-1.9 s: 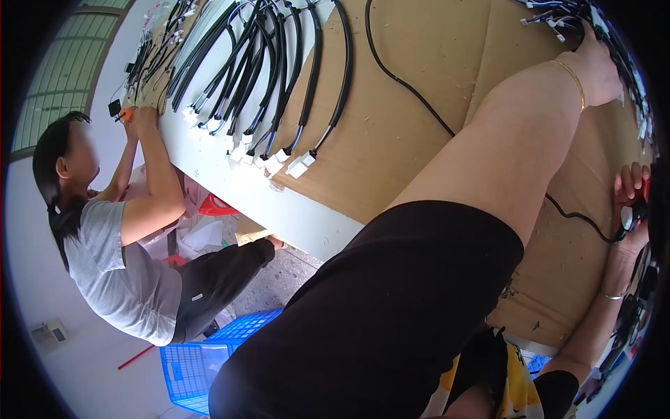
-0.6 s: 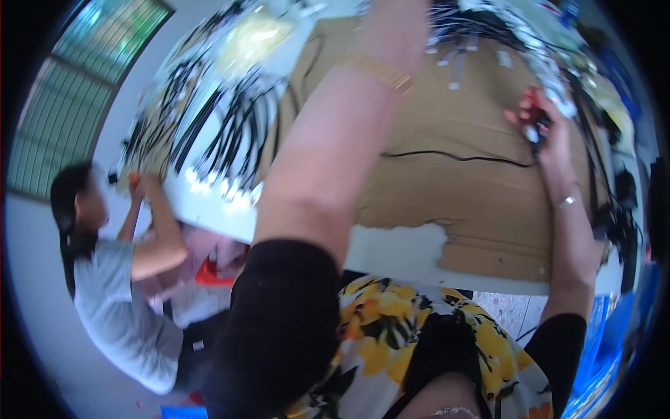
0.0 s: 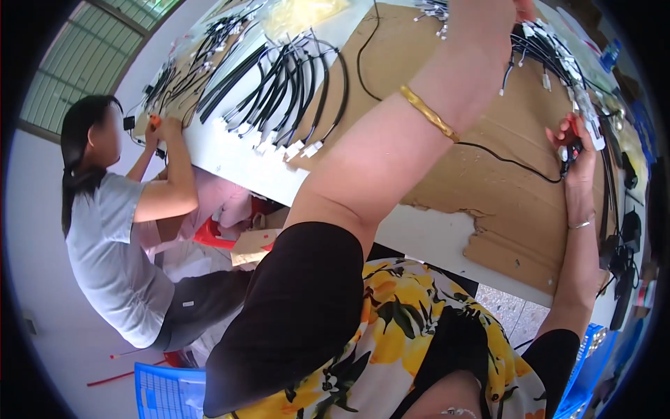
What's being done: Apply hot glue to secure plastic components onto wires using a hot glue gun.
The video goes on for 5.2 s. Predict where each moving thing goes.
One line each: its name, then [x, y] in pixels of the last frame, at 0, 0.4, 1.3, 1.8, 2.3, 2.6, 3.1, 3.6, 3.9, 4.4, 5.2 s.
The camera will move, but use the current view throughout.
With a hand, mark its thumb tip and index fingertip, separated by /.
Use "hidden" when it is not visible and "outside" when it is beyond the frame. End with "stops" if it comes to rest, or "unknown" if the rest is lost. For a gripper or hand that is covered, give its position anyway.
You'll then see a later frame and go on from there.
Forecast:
white hot glue gun: [588, 120] [598, 125] [580, 121] [591, 121] [580, 119] [580, 121] [580, 123] [575, 121] [573, 120] [570, 119] [580, 116]
black sleeved cable with white connector: hidden [492, 56] [541, 88] [563, 137] [542, 95] [540, 97] [541, 98] [536, 97] [537, 99] [536, 99] [551, 107]
black sleeved cable with white connector: [269, 89] [269, 89] [269, 89] [269, 89] [269, 89] [260, 103] [260, 100] [261, 99] [265, 101] [259, 89] hidden
left hand: outside [493, 84]/[497, 84] [534, 164]/[532, 161] [475, 108]/[478, 97] [223, 154]/[226, 140] [229, 146]/[233, 135] [230, 147]/[230, 140] [231, 147]/[231, 137] [238, 149]/[235, 137] [271, 122]/[275, 112] [522, 150]/[516, 136]
right hand: [579, 119]/[567, 114] [589, 125]/[577, 114] [567, 139]/[555, 129] [577, 130]/[568, 121] [572, 130]/[561, 123] [570, 132]/[559, 126] [571, 135]/[559, 129] [564, 134]/[553, 128] [562, 132]/[550, 127] [558, 134]/[545, 127] [564, 120]/[553, 114]

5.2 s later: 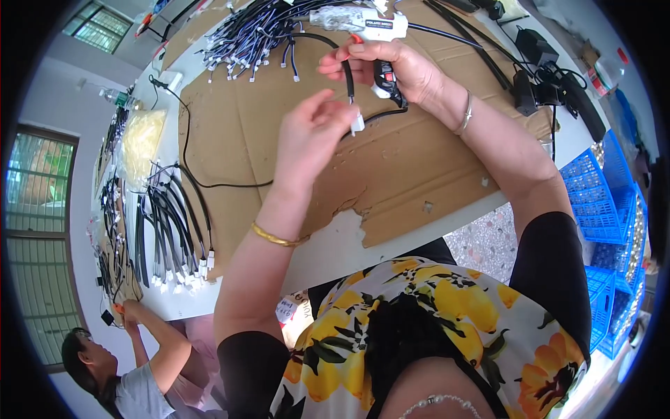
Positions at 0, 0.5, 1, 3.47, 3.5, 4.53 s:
white hot glue gun: [366, 23] [377, 9] [356, 1] [335, 103] [334, 103] [332, 108]
black sleeved cable with white connector: [337, 48] [339, 36] [273, 52] [267, 60] stops
left hand: [347, 110]/[337, 102] [329, 134]/[324, 125] [285, 128]/[279, 115] [277, 135]/[265, 131] stops
right hand: [354, 46]/[343, 52] [355, 36]/[340, 40] [345, 32]/[332, 41] [336, 139]/[333, 127] [335, 138]/[334, 127] [329, 137]/[335, 129]

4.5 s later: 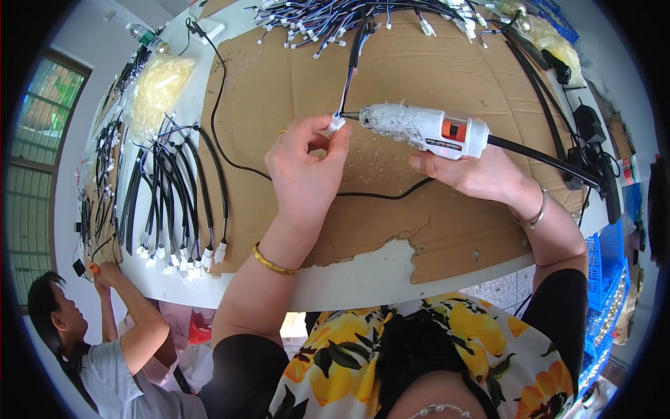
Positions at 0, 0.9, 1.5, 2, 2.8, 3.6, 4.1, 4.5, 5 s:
black sleeved cable with white connector: [357, 44] [371, 45] [381, 46] [385, 48] [388, 50] [372, 44] [371, 44] [389, 52] [404, 67]

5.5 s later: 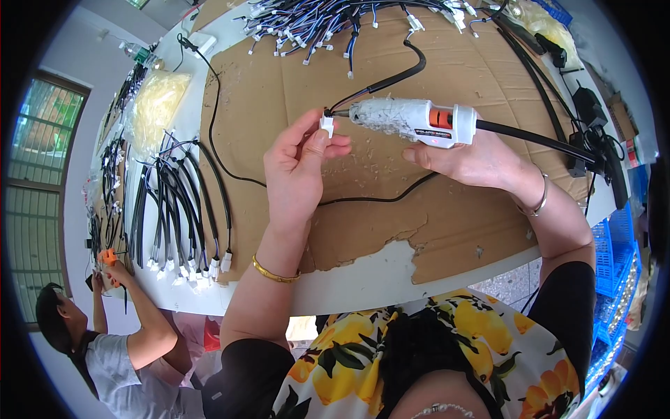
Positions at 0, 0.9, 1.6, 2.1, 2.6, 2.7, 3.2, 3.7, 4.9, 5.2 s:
black sleeved cable with white connector: [403, 75] [404, 84] [405, 89] [398, 72] [400, 81] [404, 80] [403, 70] [404, 71] [412, 95] [412, 92]

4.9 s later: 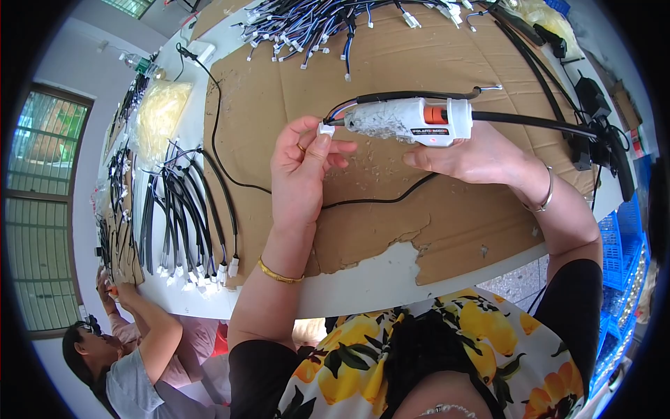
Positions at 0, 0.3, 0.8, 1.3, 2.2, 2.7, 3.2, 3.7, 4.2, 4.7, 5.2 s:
white hot glue gun: [409, 119] [413, 118] [411, 120] [412, 114] [420, 108] [417, 110] [415, 114] [413, 114] [413, 115] [414, 113] [422, 95]
black sleeved cable with white connector: [410, 94] [411, 92] [411, 92] [407, 88] [408, 83] [414, 85] [443, 88] [424, 84] [423, 84] [425, 83] [399, 117]
left hand: [322, 134]/[322, 122] [321, 133]/[321, 120] [321, 134]/[319, 121] [318, 135]/[324, 122] [317, 135]/[317, 120] [325, 136]/[321, 125] [330, 142]/[316, 139] [328, 141]/[315, 139] [325, 142]/[315, 139] [323, 142]/[314, 141] [331, 141]/[308, 129]
right hand: [412, 163]/[417, 148] [413, 153]/[409, 134] [414, 154]/[412, 138] [416, 151]/[416, 137] [424, 157]/[433, 145] [418, 155]/[421, 138] [417, 160]/[431, 148] [415, 155]/[428, 145] [419, 160]/[417, 144] [418, 159]/[424, 147] [419, 144]/[428, 136]

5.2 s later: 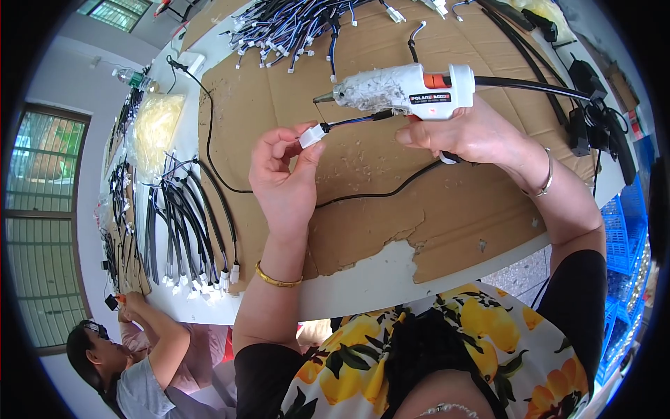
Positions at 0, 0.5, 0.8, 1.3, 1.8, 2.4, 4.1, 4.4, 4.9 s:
white hot glue gun: [405, 90] [399, 102] [398, 105] [398, 104] [400, 102] [400, 95] [432, 129] [421, 122] [418, 120]
black sleeved cable with white connector: [385, 114] [415, 73] [408, 72] [364, 62] [373, 70] [388, 70] [293, 44] [224, 60] [149, 168]
left hand: [319, 144]/[295, 134] [320, 144]/[294, 136] [312, 142]/[284, 135] [295, 135]/[281, 130] [291, 133]/[299, 123] [291, 139]/[307, 132] [214, 134]/[220, 123] [123, 149]/[133, 137] [125, 255]/[127, 251]
right hand: [405, 141]/[414, 132] [403, 150]/[416, 139] [401, 153]/[417, 144] [403, 149]/[414, 137] [404, 147]/[404, 132] [399, 135]/[408, 125] [420, 183]/[404, 157] [420, 175]/[411, 152] [415, 173]/[413, 152]

